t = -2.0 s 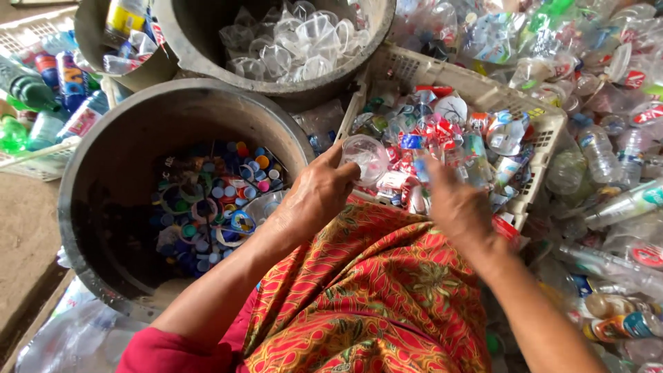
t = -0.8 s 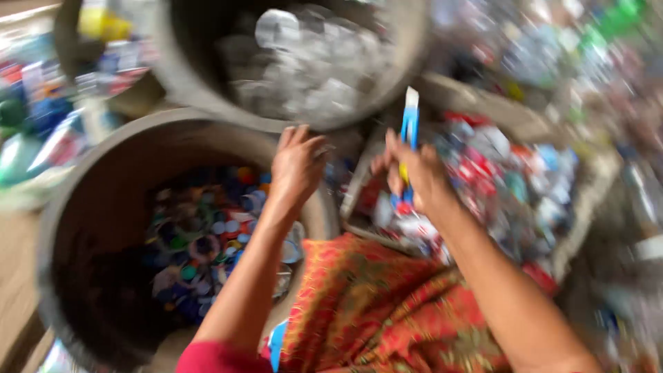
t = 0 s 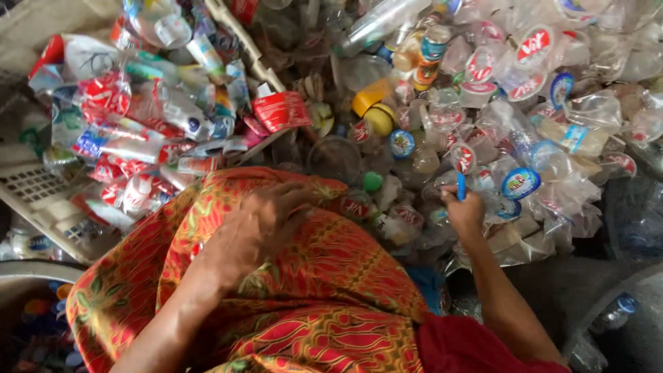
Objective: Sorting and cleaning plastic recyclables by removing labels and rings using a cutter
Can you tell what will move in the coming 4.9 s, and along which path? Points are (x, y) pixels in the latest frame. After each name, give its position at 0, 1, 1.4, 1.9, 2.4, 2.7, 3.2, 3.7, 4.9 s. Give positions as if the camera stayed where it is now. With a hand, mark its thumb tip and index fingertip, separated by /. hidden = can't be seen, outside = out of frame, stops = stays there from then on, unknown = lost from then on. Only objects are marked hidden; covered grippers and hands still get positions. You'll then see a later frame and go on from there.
blue utility cutter: (461, 188) (411, 130) (445, 114) (392, 131) (141, 335) outside outside outside outside
small clear Vit water cup: hidden hidden hidden (349, 118) (20, 341) outside outside outside outside
red Vit film lid: hidden hidden hidden (348, 116) (13, 340) outside outside outside outside
left hand: (308, 208)/(317, 201) (250, 256)/(259, 238) (164, 278)/(171, 258) (239, 254)/(211, 197) outside outside outside outside outside
right hand: (443, 196)/(445, 193) (396, 141)/(404, 142) (441, 129)/(451, 98) (359, 104)/(368, 121) (86, 329)/(115, 320) outside/(71, 362) outside outside outside

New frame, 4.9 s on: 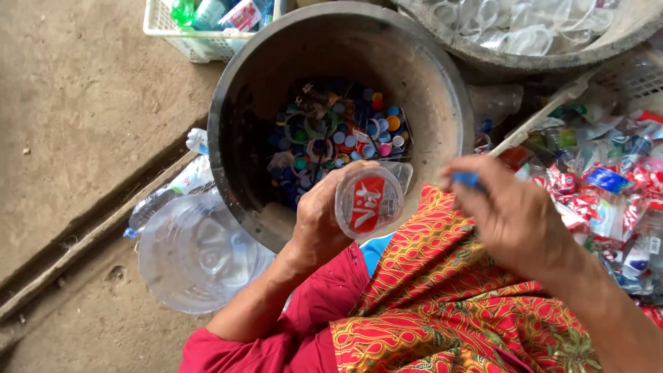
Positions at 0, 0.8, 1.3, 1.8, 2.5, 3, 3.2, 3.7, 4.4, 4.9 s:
blue utility cutter: (466, 180) hidden hidden (477, 240) (438, 295) (564, 244) (581, 265) outside (503, 238) (328, 214)
small clear Vit water cup: (369, 201) (393, 226) (401, 218) (403, 215) (414, 207) (497, 200) (534, 212) (552, 180) (512, 153) (263, 177)
red Vit film lid: (370, 202) (399, 226) (408, 218) (409, 216) (402, 249) (530, 229) (535, 256) outside hidden hidden
left hand: (386, 212)/(368, 167) (401, 232)/(399, 190) (398, 222)/(407, 185) (411, 221)/(403, 178) (427, 230)/(423, 184) (484, 242)/(506, 152) (508, 245)/(538, 221) (534, 219)/(544, 214) (514, 189)/(517, 167) (244, 216)/(248, 202)
right hand: (456, 194)/(448, 170) (458, 217)/(419, 181) (460, 224)/(440, 185) (438, 244)/(430, 215) (401, 299)/(385, 272) (510, 232)/(519, 216) (545, 251)/(553, 232) outside (542, 189)/(519, 157) (294, 172)/(286, 151)

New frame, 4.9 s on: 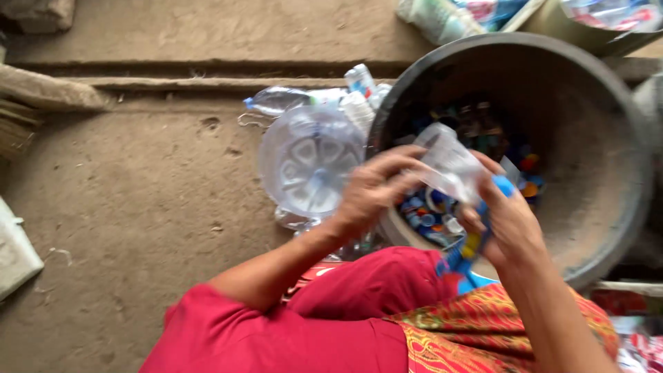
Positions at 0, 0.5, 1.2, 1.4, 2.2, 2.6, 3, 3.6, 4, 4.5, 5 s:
blue utility cutter: (474, 233) (383, 183) outside outside outside outside outside outside outside (598, 328) outside
small clear Vit water cup: (452, 164) (351, 174) outside hidden hidden hidden hidden hidden hidden hidden hidden
tall clear plastic cup: hidden hidden hidden hidden outside outside outside outside (627, 335) (538, 301) outside
purple and yellow film lid: hidden hidden hidden hidden hidden hidden outside outside (640, 326) (569, 315) outside
left hand: (418, 182)/(425, 173) (314, 158)/(313, 140) outside outside outside outside outside outside (550, 333)/(606, 286) (503, 307)/(560, 280) (584, 292)/(657, 244)
right hand: (486, 180)/(474, 156) (358, 188)/(364, 157) outside outside outside outside outside outside/(642, 372) outside (540, 315)/(597, 311) outside

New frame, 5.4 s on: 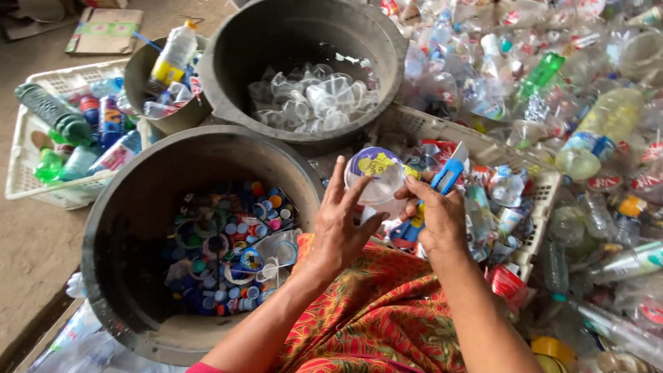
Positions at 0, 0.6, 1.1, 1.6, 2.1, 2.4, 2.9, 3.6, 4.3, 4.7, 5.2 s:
blue utility cutter: (433, 194) (470, 181) (441, 194) (444, 185) (447, 190) (433, 212) (473, 217) (451, 199) (473, 175) (480, 176) (500, 164)
tall clear plastic cup: (376, 181) (409, 188) (416, 197) (418, 194) (423, 202) (421, 225) (416, 190) (423, 201) (420, 194) (426, 198) (451, 200)
purple and yellow film lid: (377, 164) (411, 181) (418, 190) (431, 186) (438, 200) (424, 220) (456, 214) hidden hidden hidden hidden
left hand: (382, 215)/(369, 178) (396, 217)/(389, 213) (402, 228)/(398, 217) (409, 227)/(400, 214) (417, 200)/(416, 176) (407, 214)/(407, 208) (391, 174)/(409, 154) (405, 185)/(416, 169) (388, 188)/(375, 160) (380, 184)/(379, 173) (384, 181)/(394, 179)
right hand: (411, 179)/(414, 180) (449, 183)/(450, 183) (410, 204)/(429, 176) (427, 178)/(432, 169) (421, 185)/(432, 175) (411, 205)/(419, 201) (455, 209)/(463, 204) (439, 214)/(450, 201) (446, 193)/(450, 181) (457, 189)/(462, 185) (460, 190)/(470, 184)

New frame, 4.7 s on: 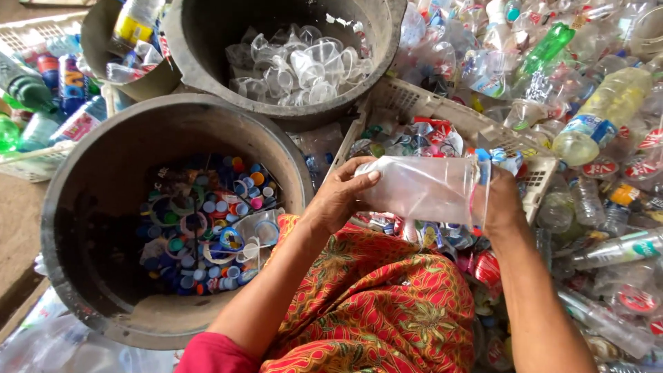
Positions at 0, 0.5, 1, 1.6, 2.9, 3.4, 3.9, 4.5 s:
blue utility cutter: (483, 166) (505, 153) (497, 153) (468, 226) (473, 154) (534, 211) (533, 202) (487, 214)
tall clear plastic cup: (425, 190) (451, 194) (447, 197) (433, 172) (430, 185) (466, 161) (470, 156) (429, 201)
left hand: (376, 174)/(376, 160) (381, 172)/(392, 167) (397, 188)/(396, 186) (371, 142)/(392, 144) (383, 146)/(387, 152) (479, 172)/(481, 123) (470, 146)/(452, 100) (393, 234)/(405, 183)
right hand: (457, 178)/(463, 174) (461, 180)/(471, 174) (473, 177)/(485, 166) (435, 218)/(442, 217) (471, 152)/(470, 144) (499, 216)/(516, 202) (505, 197)/(511, 193) (472, 200)/(471, 196)

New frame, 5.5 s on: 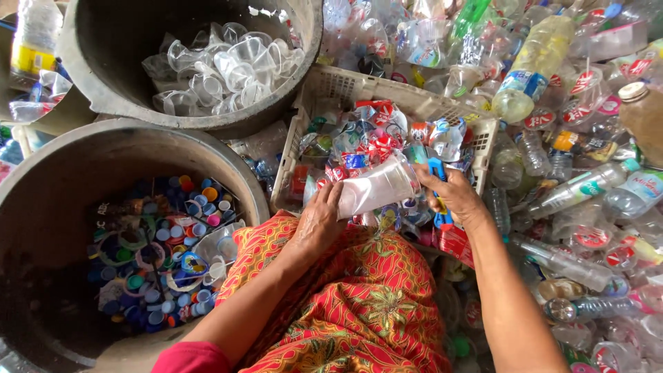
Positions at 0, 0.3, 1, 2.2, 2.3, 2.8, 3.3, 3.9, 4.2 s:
blue utility cutter: (438, 191) (438, 186) (430, 188) (427, 214) (423, 224) (430, 220) (427, 221) (432, 225) (423, 220)
tall clear plastic cup: (375, 188) (378, 186) (369, 186) (377, 209) (374, 221) (387, 226) (381, 228) (373, 225) (376, 217)
left hand: (344, 220)/(341, 184) (358, 221)/(347, 172) (345, 193)/(332, 185) (377, 201)/(364, 191) (406, 201)/(391, 182) (420, 211)/(398, 191) (419, 212)/(398, 199) (422, 218)/(401, 199) (410, 214)/(399, 198)
right hand: (418, 170)/(416, 174) (417, 174)/(418, 172) (415, 189)/(411, 179) (413, 217)/(411, 211) (408, 223)/(407, 216) (413, 225)/(412, 215) (415, 226)/(411, 219) (412, 229)/(412, 228) (412, 223)/(410, 217)

